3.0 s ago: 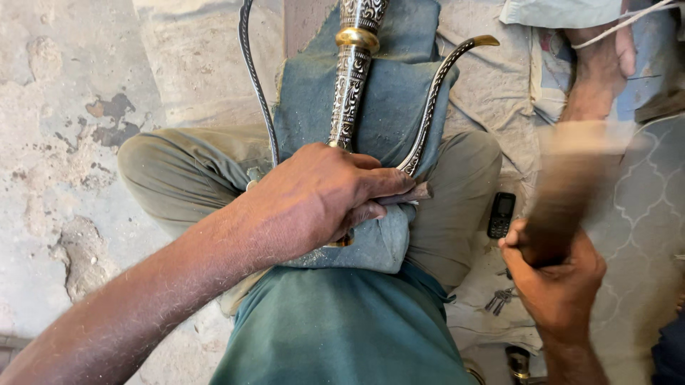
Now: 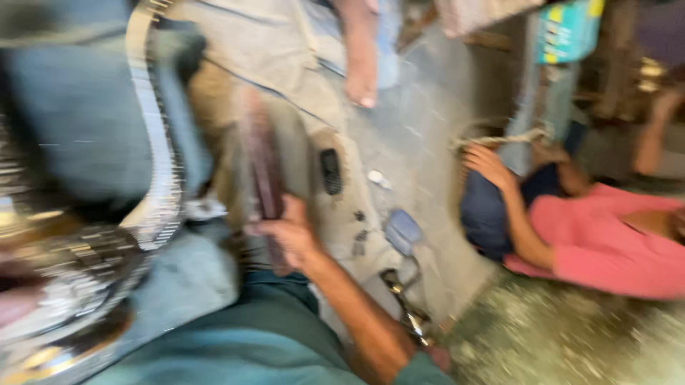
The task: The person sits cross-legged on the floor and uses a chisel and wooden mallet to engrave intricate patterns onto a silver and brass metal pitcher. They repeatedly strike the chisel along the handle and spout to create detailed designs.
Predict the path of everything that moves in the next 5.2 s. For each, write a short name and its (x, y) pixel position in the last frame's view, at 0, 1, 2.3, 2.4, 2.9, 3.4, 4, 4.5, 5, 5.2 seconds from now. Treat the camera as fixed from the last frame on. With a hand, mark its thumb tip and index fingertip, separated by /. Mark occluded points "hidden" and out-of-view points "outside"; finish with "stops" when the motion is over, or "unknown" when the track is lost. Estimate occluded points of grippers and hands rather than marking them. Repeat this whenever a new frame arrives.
engraved silver and brass pitcher: (70, 273) outside (1, 213) outside outside outside outside outside outside outside
wooden mallet stick: (263, 176) (335, 194) (335, 168) (263, 193) (307, 159) (227, 144) (266, 95) (225, 109) (274, 87) (272, 108)
short metal chisel: hidden (120, 255) (103, 245) (91, 244) (88, 231) (75, 236) (68, 233) (59, 233) (64, 230) (63, 229)
left hand: (108, 248)/(104, 207) (111, 292)/(132, 224) (108, 279)/(112, 213) (99, 281)/(105, 214) (90, 275)/(86, 207) (89, 275)/(79, 206) (81, 274)/(70, 205) (72, 276)/(55, 206) stops
right hand: (256, 228)/(259, 201) (306, 227)/(309, 197) (319, 206)/(321, 188) (323, 208)/(316, 182) (297, 190)/(295, 155) (299, 185)/(284, 147) (308, 181)/(297, 146) (304, 171)/(289, 134) (312, 176)/(306, 139) (295, 177)/(285, 140)

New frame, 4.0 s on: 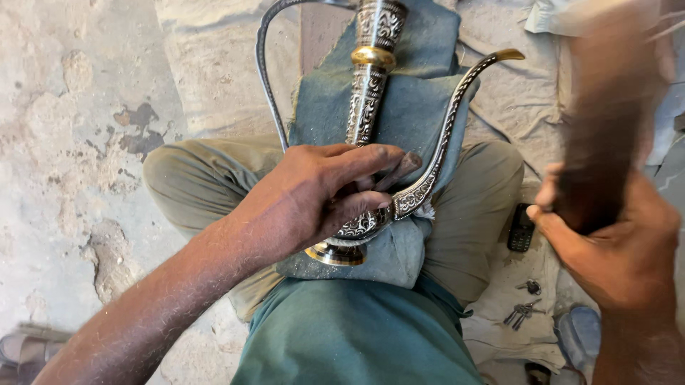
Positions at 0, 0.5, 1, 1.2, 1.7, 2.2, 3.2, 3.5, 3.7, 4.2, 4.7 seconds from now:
engraved silver and brass pitcher: (358, 136) (356, 134) (358, 131) (359, 131) (359, 131) (355, 136) (355, 134) (348, 152) stops
wooden mallet stick: (603, 134) (560, 132) (614, 129) (624, 150) (627, 173) (546, 157) (631, 230) (573, 167) (475, 241) (439, 304) (439, 304)
short metal chisel: (396, 173) (392, 171) (392, 170) (394, 170) (396, 173) (395, 178) (400, 184) (301, 156) (241, 139) (254, 104) (269, 98)
thin gray holding strap: (347, 242) (347, 242) (347, 242) (347, 242) (347, 242) (347, 242) (347, 242) (347, 242) (347, 242) (347, 242) (344, 228)
left hand: (389, 204)/(405, 156) (384, 202)/(399, 152) (380, 201)/(395, 152) (383, 200)/(397, 152) (385, 201)/(402, 152) (387, 209)/(400, 164) (386, 215)/(399, 175) (320, 204)/(306, 174) (279, 163)/(260, 133) (271, 113)/(258, 92) (293, 89)/(273, 79)
right hand: (545, 217)/(557, 181) (552, 207)/(563, 168) (552, 214)/(567, 178) (544, 208)/(554, 172) (552, 212)/(564, 170) (556, 225)/(570, 202) (554, 210)/(589, 189) (508, 235)/(528, 211) (460, 258)/(478, 226) (424, 249)/(431, 228) (420, 209)/(425, 177)

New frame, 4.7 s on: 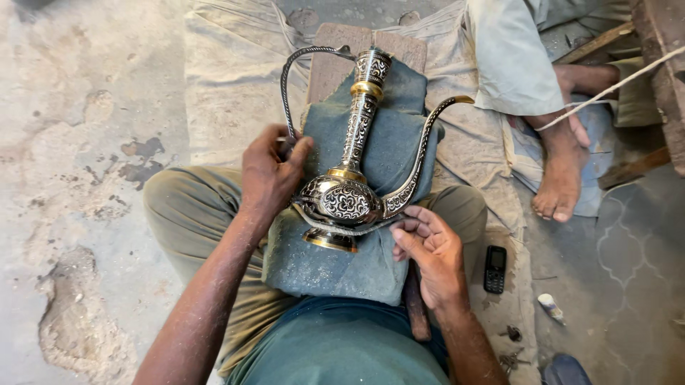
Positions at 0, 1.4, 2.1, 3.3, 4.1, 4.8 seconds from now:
engraved silver and brass pitcher: (351, 160) (373, 157) (443, 186) (365, 260) (344, 278) (341, 244)
short metal chisel: (287, 147) (298, 134) (325, 162) hidden (291, 116) hidden
thin gray holding strap: (342, 230) (379, 219) (356, 225) hidden (358, 168) (378, 166)
left hand: (306, 141)/(291, 134) (318, 107)/(314, 90) (374, 141)/(381, 133) (295, 197)/(299, 184) (317, 123)/(318, 136) (308, 157)/(316, 152)
right hand: (399, 234)/(401, 211) (400, 216)/(397, 206) (436, 216)/(431, 194) (361, 309)/(345, 265) (344, 320)/(333, 278) (336, 301)/(324, 261)

